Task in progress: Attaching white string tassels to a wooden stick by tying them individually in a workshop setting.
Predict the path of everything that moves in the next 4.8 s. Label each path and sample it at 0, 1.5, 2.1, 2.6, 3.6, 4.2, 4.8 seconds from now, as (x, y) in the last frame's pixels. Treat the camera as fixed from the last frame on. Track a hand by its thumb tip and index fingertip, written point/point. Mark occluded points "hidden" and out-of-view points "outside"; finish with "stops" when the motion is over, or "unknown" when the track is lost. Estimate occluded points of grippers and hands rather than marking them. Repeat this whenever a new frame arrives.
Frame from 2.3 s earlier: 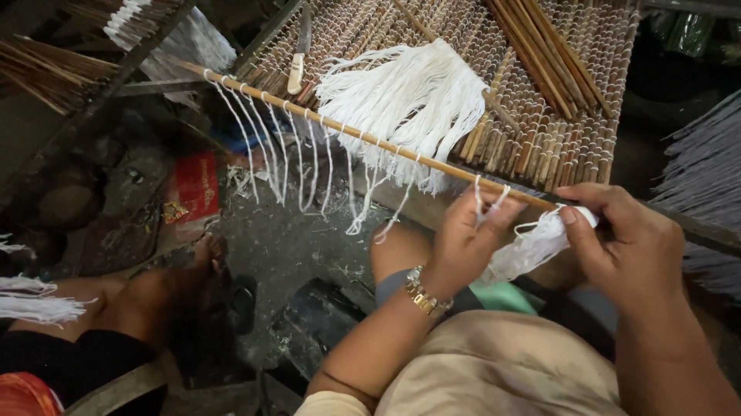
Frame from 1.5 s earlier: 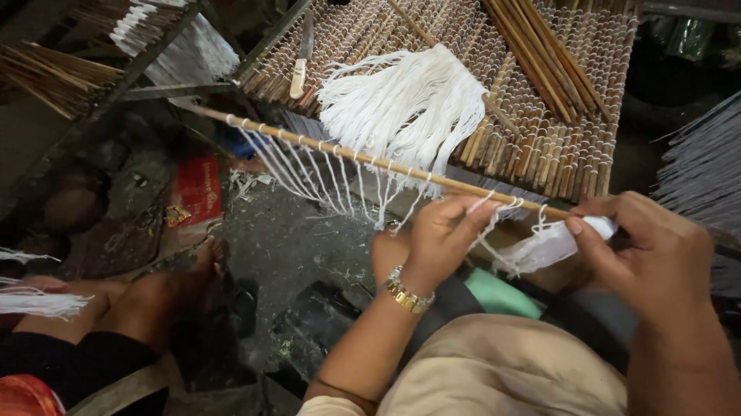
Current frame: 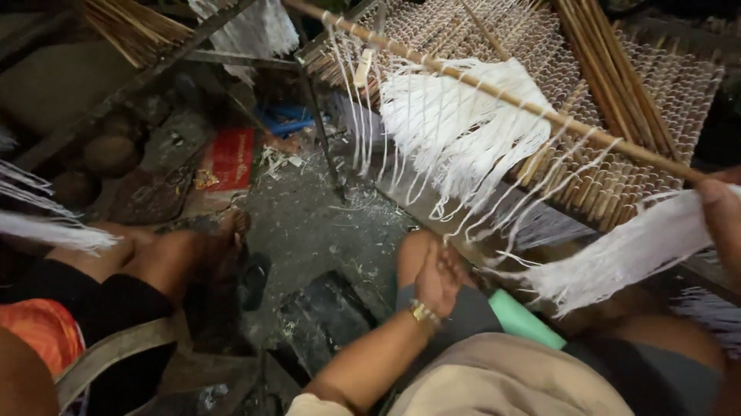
brown wooden stick with white strings: (500, 95) (414, 130) (325, 135) (252, 158) (381, 132) (367, 127) (373, 123)
small bundle of white strings: (631, 251) (575, 258) (541, 235) (590, 188) (606, 181) stops
left hand: (440, 247)/(452, 250) (565, 234)/(568, 235) (450, 180)/(463, 182) (353, 188)/(366, 189) (540, 217)/(548, 216) (529, 212)/(531, 205) (512, 197)/(521, 221)
right hand: (700, 181)/(695, 191) (617, 235)/(606, 227) (620, 213)/(620, 210) (679, 169)/(694, 157) (612, 225)/(608, 209) (605, 233)/(587, 213) (613, 233)/(602, 215)

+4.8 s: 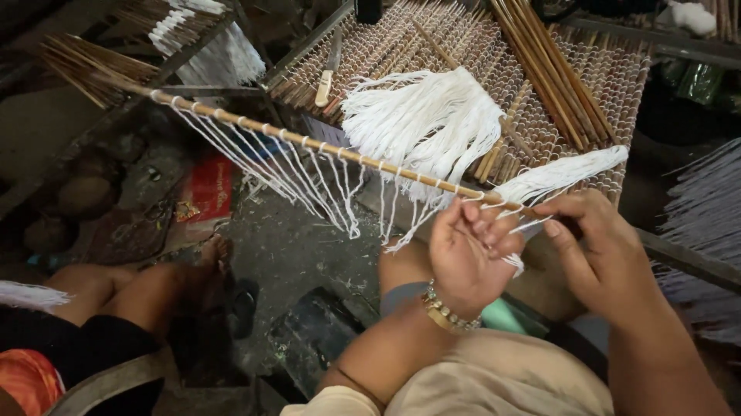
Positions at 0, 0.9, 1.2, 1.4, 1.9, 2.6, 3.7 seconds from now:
brown wooden stick with white strings: (324, 147) outside outside outside outside outside hidden
small bundle of white strings: (556, 176) (556, 176) (556, 176) (556, 176) (556, 176) (556, 176) (470, 286)
left hand: (462, 202)/(471, 224) (463, 283)/(470, 291) (462, 280)/(470, 288) (460, 280)/(467, 287) (460, 280)/(468, 287) (466, 284)/(473, 292) (511, 286)/(517, 281)

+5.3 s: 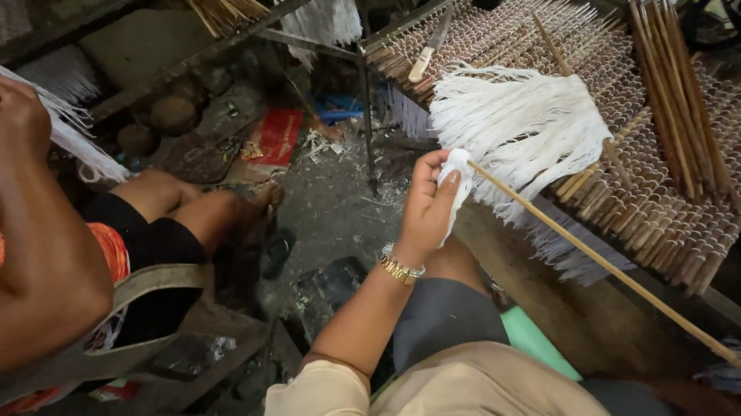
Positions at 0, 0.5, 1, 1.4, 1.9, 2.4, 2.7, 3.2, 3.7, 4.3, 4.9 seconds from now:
small bundle of white strings: (455, 185) (465, 184) (502, 236) (587, 312) (597, 290) (582, 304) (586, 294) (572, 296) (587, 297) (579, 300) (579, 292)
pale wooden stick: (608, 266) (609, 274) (533, 214) (635, 281) (609, 258) (606, 258) (601, 262) (607, 257) (598, 259) (612, 263) (595, 251)
left hand: (453, 176)/(451, 156) (477, 191)/(463, 157) (543, 216)/(549, 206) (586, 246)/(610, 246) (605, 286)/(604, 280) (599, 278)/(605, 281) (587, 266)/(604, 274) (562, 240)/(567, 245) (587, 271)/(599, 271) (561, 260)/(575, 256) (532, 211)/(531, 231)

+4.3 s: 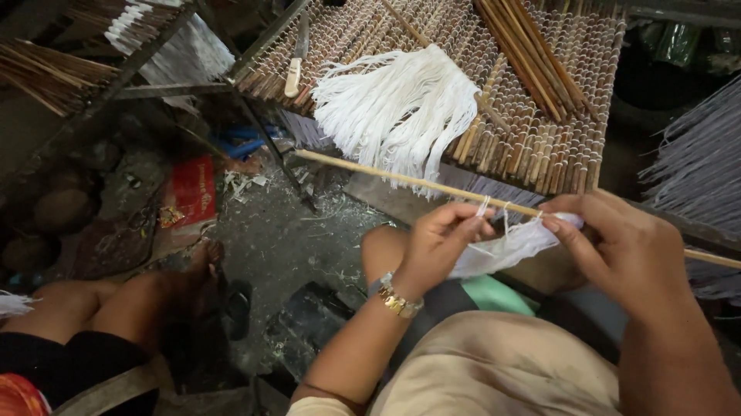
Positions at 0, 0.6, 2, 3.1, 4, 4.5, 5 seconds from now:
small bundle of white strings: (515, 245) (507, 239) (557, 182) (521, 222) (501, 226) (499, 234) (518, 239)
pale wooden stick: (519, 208) (503, 202) (531, 121) (456, 184) (453, 183) (452, 183) (471, 191)
left hand: (478, 222)/(489, 212) (437, 185)/(443, 205) (480, 182)/(485, 174) (511, 222)/(507, 213) (479, 202)/(494, 205) (490, 207)/(498, 209) (489, 209)/(494, 206)
right hand: (553, 223)/(546, 215) (533, 215)/(522, 200) (586, 156)/(589, 144) (544, 199)/(533, 199) (534, 206)/(531, 197) (533, 208)/(532, 200) (529, 201)/(560, 206)

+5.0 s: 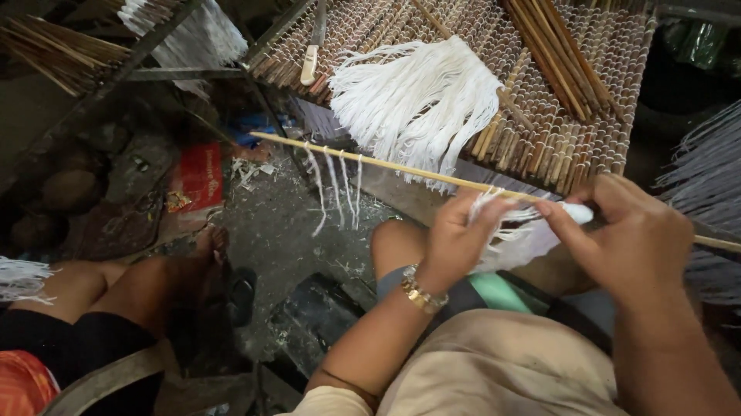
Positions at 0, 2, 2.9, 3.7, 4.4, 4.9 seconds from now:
small bundle of white strings: (533, 239) (573, 192) (525, 230) (512, 223) (511, 226) (506, 221)
pale wooden stick: (486, 188) (512, 118) (424, 156) (403, 141) (396, 146) (393, 140)
left hand: (504, 208)/(510, 205) (497, 206)/(502, 215) (479, 203)/(488, 182) (489, 192)/(494, 174) (446, 174)/(456, 184) (431, 165)/(433, 182)
right hand: (546, 201)/(578, 208) (600, 165)/(594, 159) (556, 197)/(562, 192) (557, 198)/(543, 177) (550, 193)/(549, 180) (534, 190)/(533, 181)

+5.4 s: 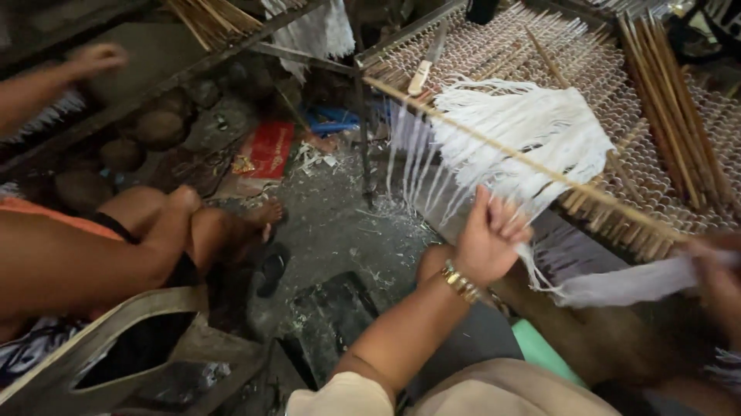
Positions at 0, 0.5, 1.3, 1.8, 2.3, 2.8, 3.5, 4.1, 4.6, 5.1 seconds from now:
small bundle of white strings: (617, 276) (639, 273) (609, 290) (610, 285) (599, 286) (599, 286) (582, 287) (636, 296) (631, 279) (603, 305)
pale wooden stick: (518, 165) (537, 164) (478, 156) (438, 138) (449, 137) (444, 151) (453, 144) (532, 148) (469, 153) (441, 152)
left hand: (484, 194)/(492, 220) (560, 240)/(572, 244) (567, 227)/(573, 229) (609, 260)/(617, 254) (588, 246)/(597, 246) (558, 233)/(548, 223) (502, 192)/(510, 213) (456, 230)/(462, 256) (610, 276)/(605, 276) (624, 279)/(630, 271)

